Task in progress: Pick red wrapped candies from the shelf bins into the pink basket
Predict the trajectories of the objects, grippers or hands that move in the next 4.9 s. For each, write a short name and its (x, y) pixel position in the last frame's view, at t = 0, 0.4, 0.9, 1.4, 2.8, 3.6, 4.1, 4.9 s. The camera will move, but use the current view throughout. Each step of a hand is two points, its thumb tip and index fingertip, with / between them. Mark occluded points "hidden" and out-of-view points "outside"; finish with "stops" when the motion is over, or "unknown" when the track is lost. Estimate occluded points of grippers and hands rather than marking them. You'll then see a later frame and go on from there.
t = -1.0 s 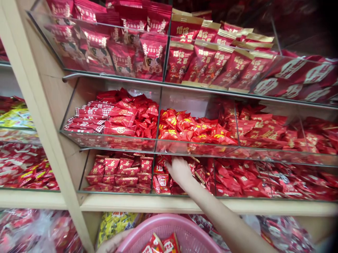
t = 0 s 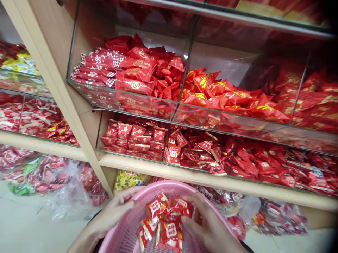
pink plastic basket: (166, 223) (168, 225) (172, 222) (171, 225) (168, 232) (172, 227) (171, 214) (177, 205)
red wrapped candy: (181, 207) (172, 227) (175, 222) (183, 213) (179, 222) (169, 229) (169, 222) (170, 220)
right hand: (186, 219)/(181, 201) (186, 240)/(170, 217) (181, 240)/(173, 215) (192, 214)/(184, 203) (178, 241)/(174, 206) (173, 241)/(169, 224) (175, 235)/(170, 220) (181, 142)/(182, 141)

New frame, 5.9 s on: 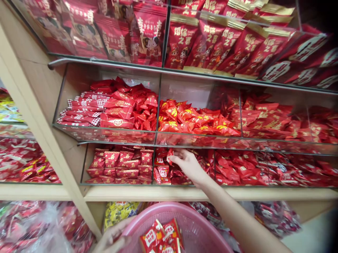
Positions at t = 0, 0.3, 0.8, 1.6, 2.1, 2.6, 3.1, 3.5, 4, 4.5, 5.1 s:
pink plastic basket: (170, 232) (172, 235) outside outside outside outside (170, 240) (168, 233) (167, 230) (169, 230) (169, 242)
red wrapped candy: (171, 157) (182, 175) (179, 220) (173, 232) (171, 225) (166, 229) stops
right hand: (171, 156)/(169, 154) (185, 170)/(175, 173) (181, 207)/(171, 210) (176, 243)/(177, 221) (172, 232)/(172, 217) (169, 236)/(166, 219) (167, 228)/(169, 213) (166, 159)/(164, 154) (167, 157)/(166, 160) (176, 163)/(172, 164) (171, 159)/(161, 158)

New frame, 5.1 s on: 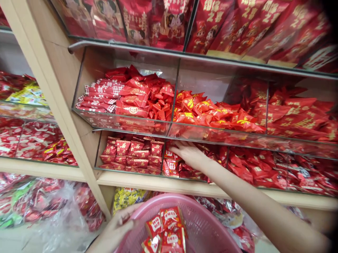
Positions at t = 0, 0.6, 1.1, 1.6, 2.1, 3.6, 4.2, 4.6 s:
pink plastic basket: (175, 228) (176, 239) (171, 238) (170, 231) (173, 243) (175, 228) stops
red wrapped candy: hidden hidden hidden hidden hidden (171, 166) (173, 164) (185, 161)
right hand: (181, 151)/(170, 149) (180, 155)/(174, 148) (168, 218)/(158, 206) (157, 224)/(156, 220) (160, 230)/(152, 217) (174, 159)/(175, 158) (179, 157)/(179, 161) (196, 158)/(197, 160)

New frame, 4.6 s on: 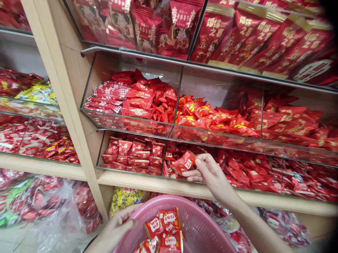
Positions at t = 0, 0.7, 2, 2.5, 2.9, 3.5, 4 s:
pink plastic basket: (174, 228) (172, 233) (174, 241) (172, 243) (172, 242) (171, 236) (174, 232)
red wrapped candy: (185, 163) (186, 189) (178, 224) (176, 231) outside outside outside
right hand: (196, 160)/(197, 163) (197, 181)/(183, 186) (182, 210)/(171, 208) (180, 218)/(170, 220) outside/(160, 220) outside/(150, 252) outside/(144, 252)

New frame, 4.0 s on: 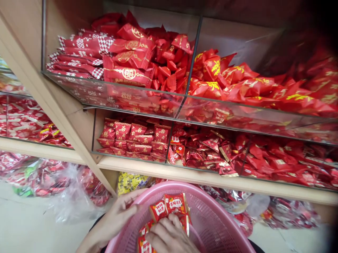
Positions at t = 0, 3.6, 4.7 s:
pink plastic basket: (180, 222) hidden (172, 215)
red wrapped candy: hidden (182, 138) (156, 227)
right hand: outside/(147, 236) (186, 143)/(190, 138) (166, 228)/(164, 222)

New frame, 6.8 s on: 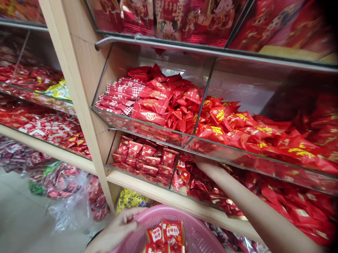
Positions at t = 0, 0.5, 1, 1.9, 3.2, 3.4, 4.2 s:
pink plastic basket: (171, 233) (172, 234) (172, 237) outside (172, 249) (173, 248) (175, 241)
red wrapped candy: hidden hidden hidden (172, 232) (156, 233) stops
right hand: (187, 148)/(188, 142) (192, 162)/(190, 156) unknown

